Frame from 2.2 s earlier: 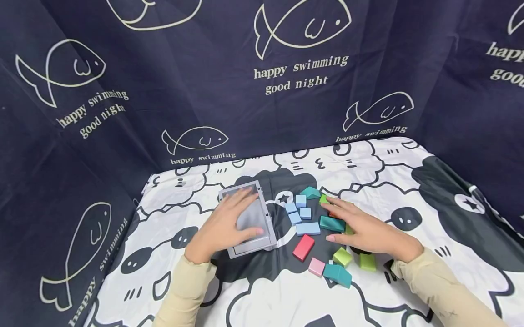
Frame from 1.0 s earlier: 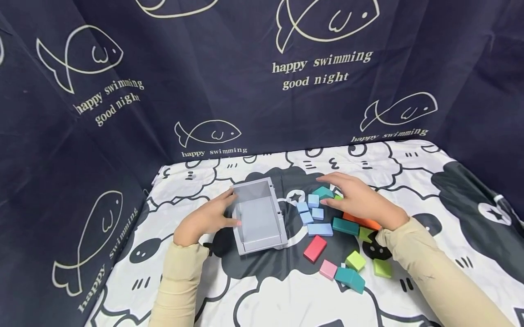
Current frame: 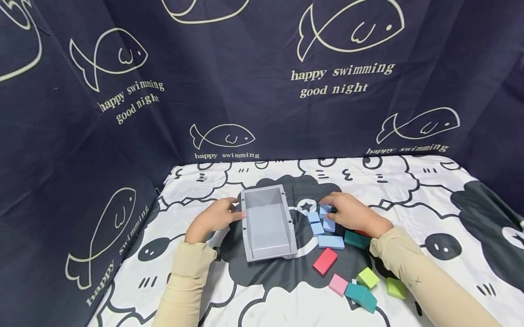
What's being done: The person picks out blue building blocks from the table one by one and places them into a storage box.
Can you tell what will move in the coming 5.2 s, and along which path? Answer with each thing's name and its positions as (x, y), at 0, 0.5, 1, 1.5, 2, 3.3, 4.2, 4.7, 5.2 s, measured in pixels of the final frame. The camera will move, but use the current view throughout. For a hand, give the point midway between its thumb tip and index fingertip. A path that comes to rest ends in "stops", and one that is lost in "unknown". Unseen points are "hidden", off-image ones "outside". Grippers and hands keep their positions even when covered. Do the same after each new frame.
light blue cube block: (325, 211) (325, 211) (325, 212) (326, 210) (309, 200) (260, 223) (261, 235) stops
right hand: (327, 210) (328, 211) (328, 211) (330, 208) (315, 198) (263, 225) (264, 235) (260, 232) (291, 210)

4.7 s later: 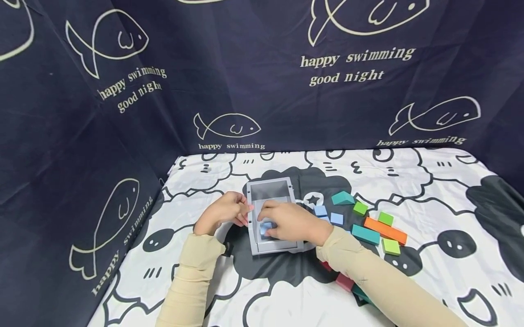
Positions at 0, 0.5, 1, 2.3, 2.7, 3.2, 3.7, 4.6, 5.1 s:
light blue cube block: (337, 219) (337, 219) (337, 219) (336, 218) (335, 217) (335, 217) (336, 217) (341, 204) (327, 190)
right hand: (267, 228) (299, 205) (328, 208) (338, 219) (338, 218) (338, 217) (338, 218) (345, 202) (331, 188)

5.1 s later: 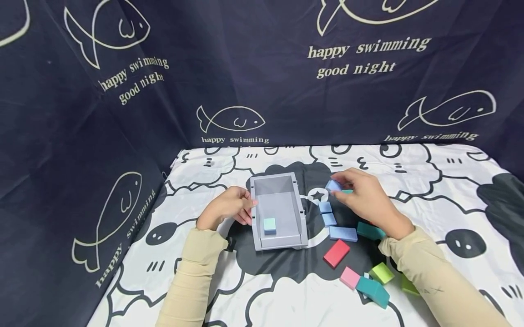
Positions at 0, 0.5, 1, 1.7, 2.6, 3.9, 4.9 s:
light blue cube block: (333, 187) (296, 190) (273, 204) (268, 210) (269, 219) stops
right hand: (337, 186) (299, 189) (275, 204) (270, 210) (275, 220) (278, 221) (271, 207)

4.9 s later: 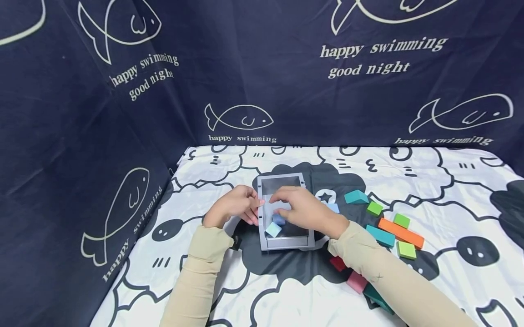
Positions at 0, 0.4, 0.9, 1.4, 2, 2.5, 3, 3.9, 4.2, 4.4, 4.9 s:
light blue cube block: (332, 208) (332, 208) (332, 208) (333, 209) (333, 211) (334, 213) (334, 214) (322, 191) (310, 192) (303, 196) (292, 203)
right hand: (278, 207) (298, 199) (321, 200) (329, 212) (332, 214) (336, 217) (336, 215) (324, 192) (311, 193) (304, 197) (293, 206)

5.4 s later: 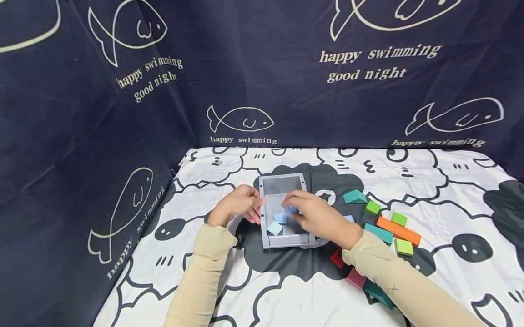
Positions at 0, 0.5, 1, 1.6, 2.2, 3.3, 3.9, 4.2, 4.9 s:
light blue cube block: (291, 210) (292, 221) (291, 226) stops
right hand: (293, 212) (296, 221) (297, 225) (299, 227) (293, 229) (326, 208) (343, 213) (347, 217) (347, 226)

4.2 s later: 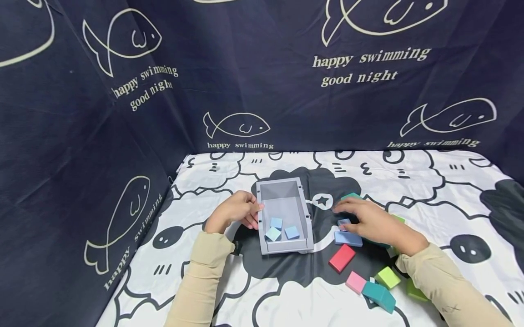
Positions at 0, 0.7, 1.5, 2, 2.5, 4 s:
light blue cube block: (345, 224) (346, 225) (347, 225) (348, 227) (347, 227) (311, 203)
right hand: (343, 220) (345, 228) (347, 229) (352, 230) (348, 228) (314, 203)

